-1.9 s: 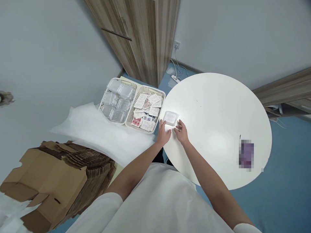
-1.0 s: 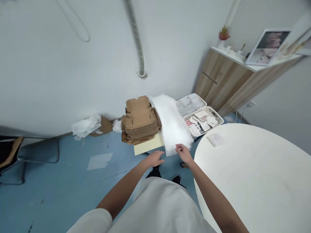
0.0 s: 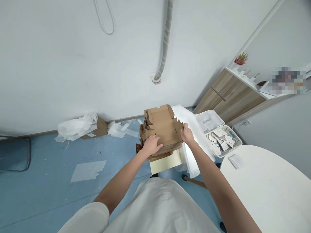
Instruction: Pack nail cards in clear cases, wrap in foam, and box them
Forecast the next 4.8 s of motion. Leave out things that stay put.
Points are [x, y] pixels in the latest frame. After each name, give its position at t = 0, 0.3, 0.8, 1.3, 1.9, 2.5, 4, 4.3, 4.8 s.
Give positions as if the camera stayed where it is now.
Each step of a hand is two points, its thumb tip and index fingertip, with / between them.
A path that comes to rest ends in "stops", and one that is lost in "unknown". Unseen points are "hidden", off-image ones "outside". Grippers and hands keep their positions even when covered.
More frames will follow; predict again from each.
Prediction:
brown cardboard mailer box: [163, 127] [169, 125] [184, 128] [212, 143] [283, 229] [277, 231] [270, 226] [273, 227] [271, 224]
left hand: [162, 145]/[161, 139] [158, 137]/[157, 131] [167, 135]/[163, 126] [187, 140]/[189, 137] [252, 202]/[254, 189] [252, 204]/[257, 197] [247, 232]/[271, 222] [249, 229]/[270, 219] [253, 229]/[267, 214]
right hand: [183, 130]/[182, 127] [191, 129]/[192, 126] [205, 139]/[208, 136] [229, 168]/[231, 163] outside outside outside outside outside/[277, 228]

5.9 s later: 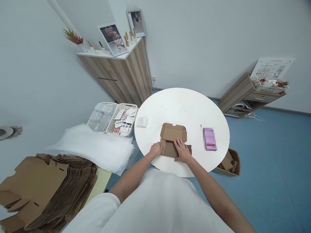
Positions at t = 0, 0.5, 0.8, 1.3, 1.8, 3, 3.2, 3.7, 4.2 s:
brown cardboard mailer box: [173, 141] [172, 141] [173, 141] [175, 141] [174, 141] [177, 138] [179, 136] [180, 133] [180, 133]
left hand: [162, 146]/[160, 147] [163, 147]/[160, 143] [167, 159]/[165, 139] [168, 158]/[167, 138] [170, 158]/[168, 138] [167, 149]/[165, 143] [170, 151]/[169, 142] [171, 154]/[166, 143] [144, 132]/[139, 128]
right hand: [176, 161]/[174, 141] [176, 162]/[174, 142] [177, 161]/[174, 142] [189, 153]/[197, 147] [183, 151]/[185, 148] [187, 149]/[187, 148] [188, 148]/[188, 145] [191, 148]/[192, 144] [158, 139]/[158, 138]

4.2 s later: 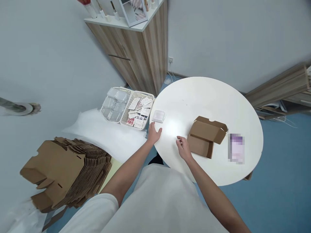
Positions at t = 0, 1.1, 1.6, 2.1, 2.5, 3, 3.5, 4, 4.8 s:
foam-wrapped clear nail case: [158, 116] [167, 128] [195, 142] [196, 142] [195, 141] [195, 141] [195, 141] hidden hidden
brown cardboard mailer box: [205, 138] [205, 138] [205, 138] [205, 138] [205, 138] [205, 139] [201, 140] [199, 145] [196, 146]
left hand: [161, 129]/[155, 122] [163, 127]/[163, 125] [193, 145]/[193, 142] [196, 151]/[196, 143] [193, 144]/[191, 137] [192, 130]/[197, 131] [186, 127]/[191, 127] [190, 140]/[189, 138] [181, 145]/[183, 139]
right hand: [179, 141]/[177, 138] [170, 131]/[173, 127] [204, 150]/[205, 147] [204, 153]/[205, 146] [214, 149]/[216, 142] [229, 136]/[217, 134] [219, 148]/[217, 134] [220, 154]/[212, 146] [212, 159]/[210, 152]

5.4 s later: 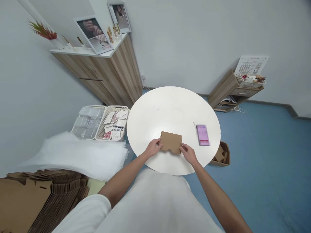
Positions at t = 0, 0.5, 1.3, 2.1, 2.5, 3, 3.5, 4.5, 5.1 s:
brown cardboard mailer box: [171, 142] [171, 141] [170, 142] [171, 143] [171, 144] [170, 145] [170, 144] [174, 147] [173, 150]
left hand: [162, 144]/[163, 139] [162, 142]/[163, 138] [161, 142]/[163, 135] [162, 143]/[163, 136] [161, 138]/[162, 136] [161, 144]/[160, 140] [161, 144]/[161, 140] unknown
right hand: [181, 148]/[181, 144] [183, 141]/[181, 139] [183, 138]/[182, 144] [183, 139]/[181, 143] [183, 143]/[181, 139] [181, 145]/[181, 143] [180, 145]/[180, 142] [184, 154]/[186, 148] [185, 151]/[183, 151]

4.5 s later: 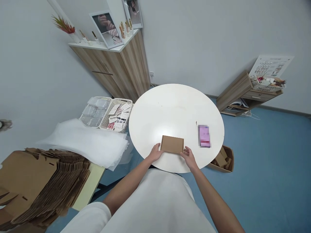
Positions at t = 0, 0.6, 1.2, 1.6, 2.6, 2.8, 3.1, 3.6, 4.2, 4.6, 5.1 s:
brown cardboard mailer box: [172, 144] [171, 147] [181, 150] [226, 166] hidden hidden hidden hidden hidden hidden hidden
white card of pink nails: hidden hidden hidden hidden hidden hidden hidden hidden [117, 125] [116, 126] [111, 124]
right hand: [182, 152]/[185, 146] [182, 150]/[182, 149] [193, 152]/[191, 151] [239, 172]/[235, 172] [203, 152]/[199, 149] [183, 159]/[180, 153] [156, 153]/[155, 147] [122, 131]/[122, 130] [121, 128]/[119, 125] [120, 127]/[119, 126] [113, 127]/[116, 127]

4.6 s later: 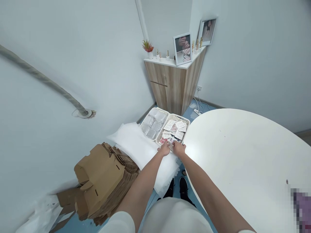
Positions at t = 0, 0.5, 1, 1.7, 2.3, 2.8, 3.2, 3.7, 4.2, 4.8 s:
white card of pink nails: [171, 144] [174, 146] [191, 171] [234, 201] [239, 200] [237, 197] [233, 199] [215, 184] [198, 165] [195, 161]
left hand: [169, 149]/[169, 142] [168, 148]/[167, 144] [187, 168]/[186, 166] [228, 201]/[225, 198] [233, 203]/[229, 202] [231, 200]/[227, 199] [232, 211]/[220, 184] [213, 194]/[208, 176] [196, 173]/[194, 159] [192, 170]/[190, 158]
right hand: [175, 146]/[173, 145] [178, 151]/[179, 152] [195, 182]/[199, 176] [243, 208]/[237, 203] [255, 205]/[243, 197] [247, 213]/[244, 202] [242, 215]/[239, 201] [220, 195]/[219, 178] [200, 172]/[203, 161] [199, 169]/[202, 163]

